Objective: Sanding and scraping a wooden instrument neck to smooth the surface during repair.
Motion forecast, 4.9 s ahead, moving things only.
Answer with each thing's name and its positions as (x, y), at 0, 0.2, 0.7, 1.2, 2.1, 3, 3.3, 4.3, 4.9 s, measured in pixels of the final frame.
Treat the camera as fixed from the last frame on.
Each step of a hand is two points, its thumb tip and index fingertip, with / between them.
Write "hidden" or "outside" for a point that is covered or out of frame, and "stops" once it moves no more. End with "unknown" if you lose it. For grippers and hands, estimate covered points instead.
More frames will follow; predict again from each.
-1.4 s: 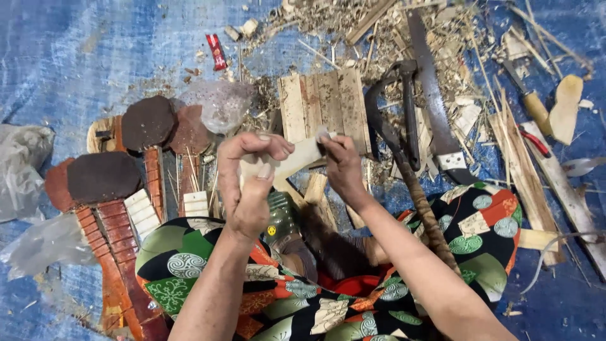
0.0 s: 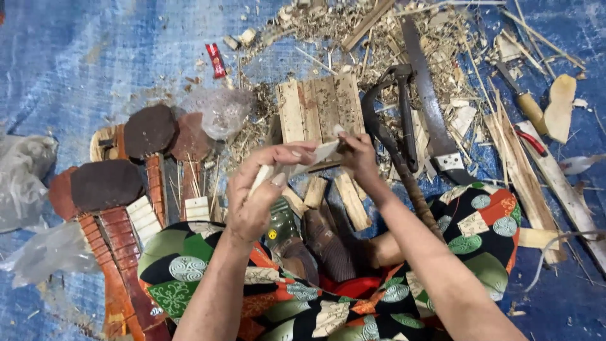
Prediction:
pale tapered wooden neck piece: (295, 167) (288, 169) (290, 167) (286, 164) (272, 161) (274, 160) (273, 159) stops
small maroon and gray sandpaper piece: (340, 135) (327, 138) (327, 139) (331, 145) (305, 149) (327, 142) (296, 150) (318, 141) (346, 143)
left hand: (285, 178)/(300, 159) (288, 179)/(304, 159) (277, 178)/(291, 159) (265, 172)/(273, 160) (242, 157)/(237, 148) (241, 156)/(241, 145) (240, 150)/(240, 142) (219, 154)/(240, 132) (233, 162)/(235, 139)
right hand: (346, 138)/(350, 135) (332, 148)/(323, 138) (331, 152)/(324, 138) (329, 156)/(323, 142) (311, 161)/(299, 150) (325, 153)/(326, 146) (302, 167)/(292, 149) (323, 155)/(312, 145) (339, 157)/(333, 147)

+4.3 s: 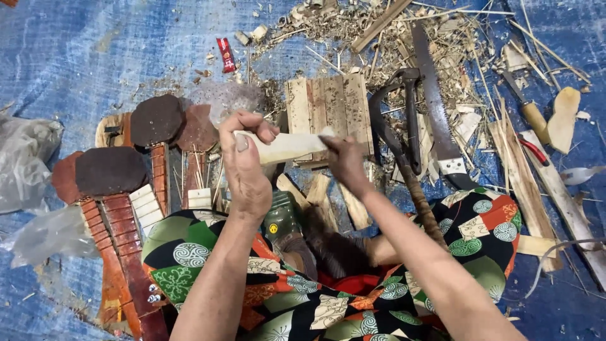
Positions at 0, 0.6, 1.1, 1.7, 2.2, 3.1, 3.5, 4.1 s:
pale tapered wooden neck piece: (283, 148) (283, 145) (282, 140) (280, 133) (286, 140) (285, 133) (289, 136) hidden
small maroon and gray sandpaper piece: (328, 136) (355, 141) (317, 120) (288, 133) (345, 133) (303, 130) (353, 127) (349, 159)
left hand: (235, 136)/(257, 117) (250, 144)/(251, 124) (252, 126)/(250, 124) (238, 128)/(239, 116) (249, 134)/(246, 110) (253, 125)/(252, 109) (248, 123)/(250, 102) (329, 164)/(328, 148)
right hand: (332, 151)/(321, 140) (347, 155)/(341, 144) (315, 132)/(307, 119) (301, 154)/(285, 138) (341, 144)/(335, 134) (315, 150)/(302, 136) (353, 132)/(354, 120) (361, 164)/(347, 149)

